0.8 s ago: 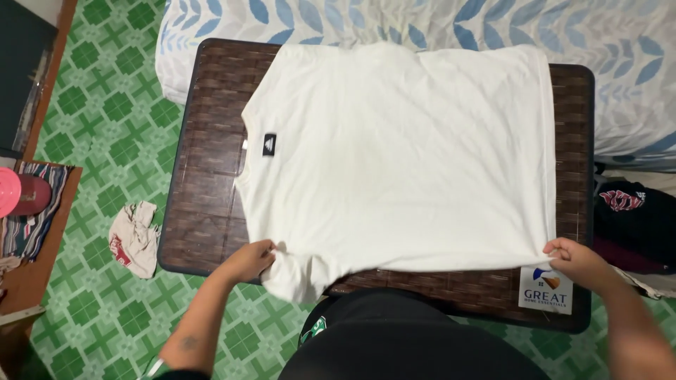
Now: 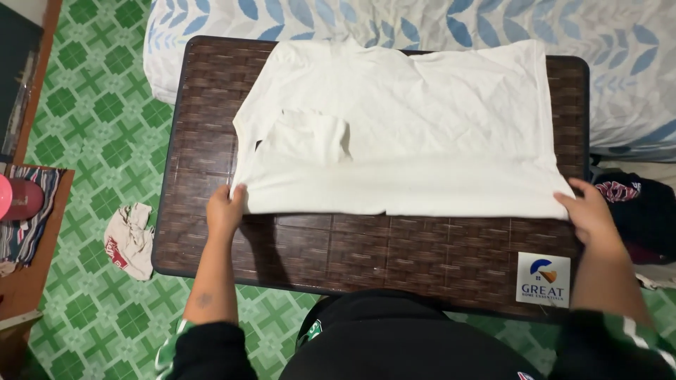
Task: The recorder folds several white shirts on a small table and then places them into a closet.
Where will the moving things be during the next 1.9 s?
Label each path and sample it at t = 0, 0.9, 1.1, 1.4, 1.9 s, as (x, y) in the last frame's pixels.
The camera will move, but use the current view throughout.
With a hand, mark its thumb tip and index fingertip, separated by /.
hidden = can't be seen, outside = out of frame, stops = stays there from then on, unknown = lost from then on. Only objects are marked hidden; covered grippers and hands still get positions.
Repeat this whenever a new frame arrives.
white T-shirt with black neck label: (399, 135) (403, 170) (404, 169) (401, 166) (398, 173)
left hand: (242, 188)/(233, 191) (292, 163)/(288, 163) (288, 161)/(285, 161) (282, 162)/(281, 163) (261, 191)/(258, 185)
right hand: (557, 196)/(569, 183) (346, 180)/(352, 169) (353, 179)/(359, 170) (354, 182)/(357, 174) (348, 209)/(348, 207)

